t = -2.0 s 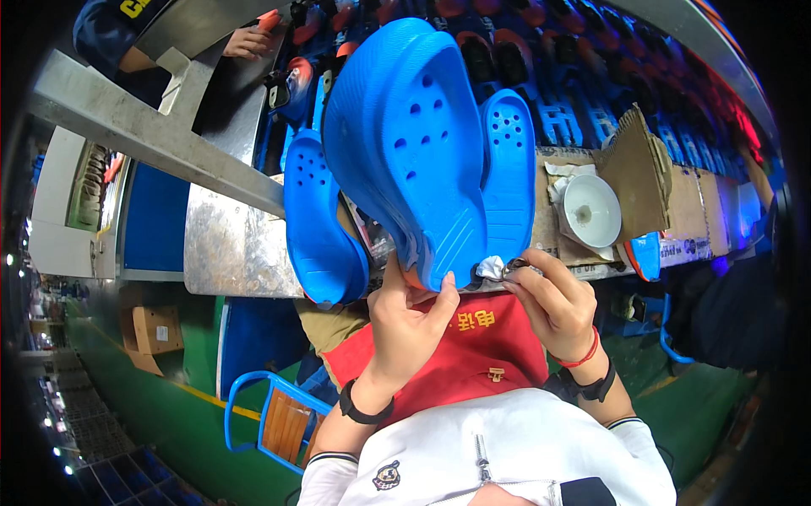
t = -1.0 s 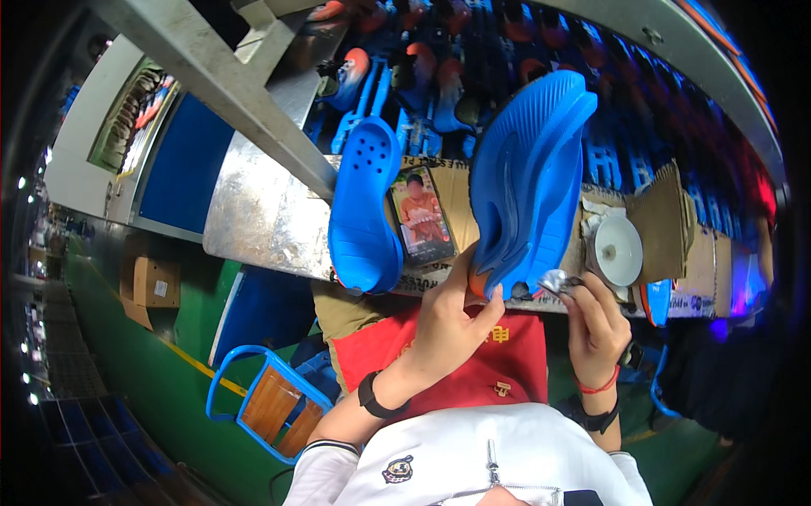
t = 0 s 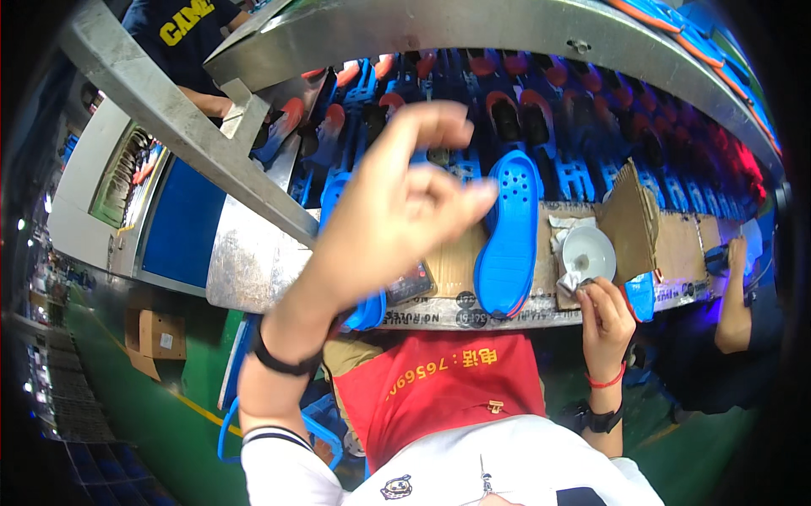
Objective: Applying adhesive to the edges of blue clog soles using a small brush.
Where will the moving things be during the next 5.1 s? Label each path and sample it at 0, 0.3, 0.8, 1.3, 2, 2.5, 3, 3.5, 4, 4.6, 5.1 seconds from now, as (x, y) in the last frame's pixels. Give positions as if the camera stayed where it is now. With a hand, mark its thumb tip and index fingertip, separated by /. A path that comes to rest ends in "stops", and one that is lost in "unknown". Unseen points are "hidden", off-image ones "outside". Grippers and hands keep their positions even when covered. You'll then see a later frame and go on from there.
small adhesive applicator with white cloth tip: (574, 282) (577, 268) (578, 264) (572, 259) (572, 277) (524, 304) (524, 302) (568, 274) (579, 280) (559, 278) (557, 281)
blue clog sole: (509, 234) (509, 234) (510, 236) (506, 224) (480, 206) (483, 199) (496, 205) (472, 189) outside hidden hidden
left hand: (484, 189)/(461, 125) (465, 307)/(445, 277) (485, 290)/(469, 267) (476, 294)/(464, 256) (494, 297)/(476, 255) (492, 301)/(472, 262) (494, 303)/(474, 259) (485, 296)/(450, 247) outside (321, 286)/(298, 274) (297, 277)/(293, 287)
right hand: (585, 296)/(591, 288) (588, 279)/(593, 271) (586, 270)/(590, 264) (580, 267)/(585, 264) (586, 289)/(591, 283) (538, 317)/(544, 307) (538, 316)/(545, 305) (578, 293)/(584, 285) (588, 294)/(595, 287) (569, 292)/(576, 283) (566, 291)/(572, 285)

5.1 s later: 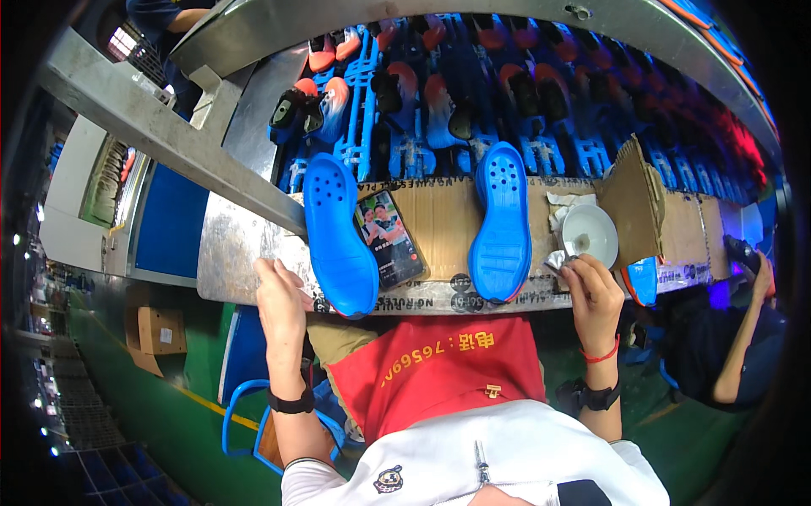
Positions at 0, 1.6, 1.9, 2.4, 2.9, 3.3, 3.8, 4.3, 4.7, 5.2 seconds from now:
small adhesive applicator with white cloth tip: (559, 261) (557, 267) (559, 263) (562, 264) (506, 292) (503, 292) (561, 270) (571, 267) (579, 252) (582, 240)
blue clog sole: (337, 235) (293, 256) (265, 256) (373, 221) (453, 184) (465, 186) (472, 171) outside hidden hidden
left hand: (285, 262)/(282, 272) (279, 251)/(309, 277) (275, 264)/(295, 281) (389, 308)/(365, 247) (466, 295)/(442, 266) (469, 297)/(445, 259) (476, 291)/(428, 244) outside (485, 280)/(457, 229) (480, 268)/(469, 244)
right hand: (568, 272)/(574, 265) (567, 278)/(575, 271) (569, 275)/(577, 267) (573, 278)/(580, 271) (521, 308)/(527, 298) (521, 305)/(528, 295) (571, 287)/(580, 280) (586, 283)/(594, 277) (591, 267)/(598, 259) (591, 247)/(596, 240)

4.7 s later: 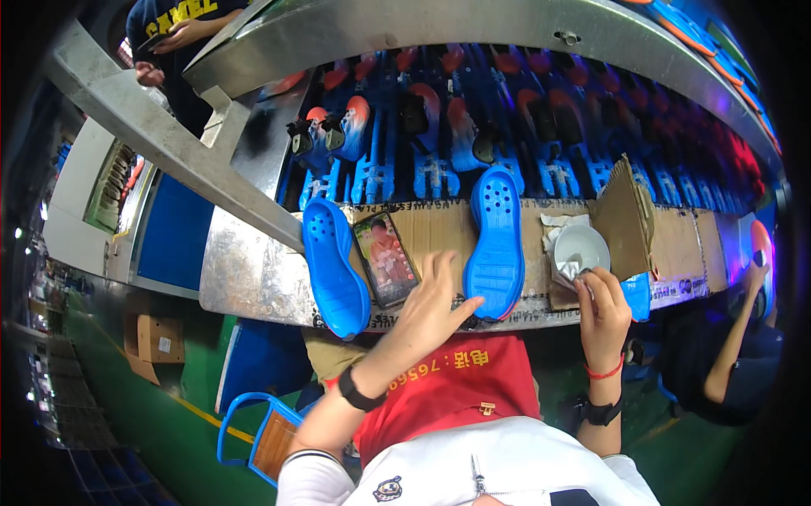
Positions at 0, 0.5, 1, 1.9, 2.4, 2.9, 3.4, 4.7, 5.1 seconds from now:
small adhesive applicator with white cloth tip: (572, 271) (575, 260) (569, 258) (519, 302) (516, 304) (549, 290) (567, 286) (543, 290) (528, 307)
blue clog sole: (495, 244) (497, 242) (469, 224) (486, 203) (504, 210) (480, 195) outside hidden hidden
blue clog sole: (333, 268) (333, 268) (333, 268) (333, 268) (333, 268) (333, 268) (333, 268) (393, 233) (451, 211)
left hand: (480, 297)/(454, 249) (475, 287)/(466, 264) (483, 305)/(471, 265) (487, 298)/(469, 258) (490, 301)/(474, 263) (481, 301)/(439, 251) outside (423, 305)/(399, 267) (473, 304)/(457, 275)
right hand: (583, 285)/(589, 277) (584, 266)/(588, 259) (578, 266)/(581, 261) (533, 319)/(540, 307) (529, 319)/(535, 307) (564, 300)/(570, 294) (581, 298)/(588, 293) (555, 300)/(562, 293) (540, 322)/(549, 313)

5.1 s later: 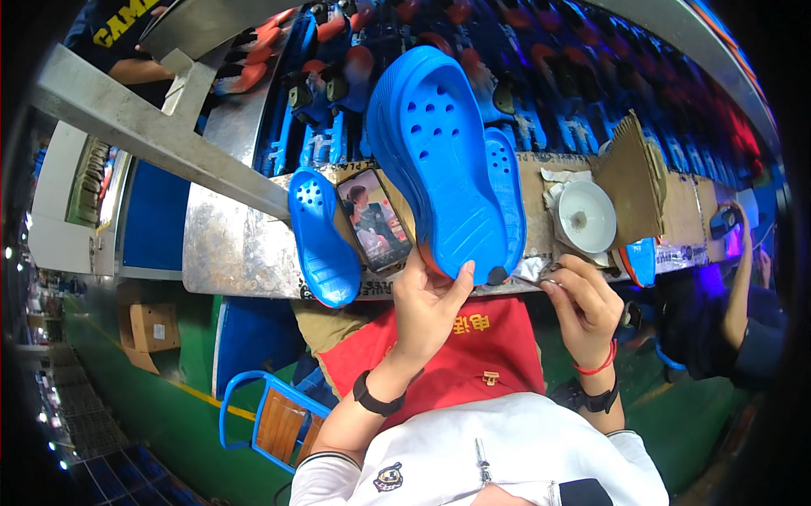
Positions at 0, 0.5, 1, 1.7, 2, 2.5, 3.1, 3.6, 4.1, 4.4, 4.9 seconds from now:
small adhesive applicator with white cloth tip: (533, 269) (503, 274) (509, 267) (574, 247) (567, 247) (581, 220) (585, 216) (553, 255) (522, 270) (524, 267) (532, 265)
blue clog sole: (444, 164) (450, 159) (456, 161) outside hidden hidden hidden hidden hidden hidden hidden
blue clog sole: (506, 196) (506, 196) (506, 196) (506, 196) (506, 196) (497, 197) (464, 178) (474, 153) (483, 149) (484, 149) (504, 158)
left hand: (473, 267)/(453, 236) (468, 271)/(449, 251) (470, 271)/(448, 242) outside (477, 6)/outside (483, 246)/(470, 225) (494, 268)/(468, 212) (496, 260)/(460, 205) (495, 264)/(460, 210) (495, 262)/(461, 209) (500, 270)/(465, 214)
right hand: (547, 286)/(557, 277) (521, 288)/(526, 277) (525, 281)/(531, 271) (585, 266)/(594, 261) (580, 263)/(588, 256) (591, 232)/(597, 225) (594, 224)/(599, 216) (570, 269)/(577, 261) (538, 284)/(545, 274) (538, 283)/(546, 272) (549, 279)/(556, 271)

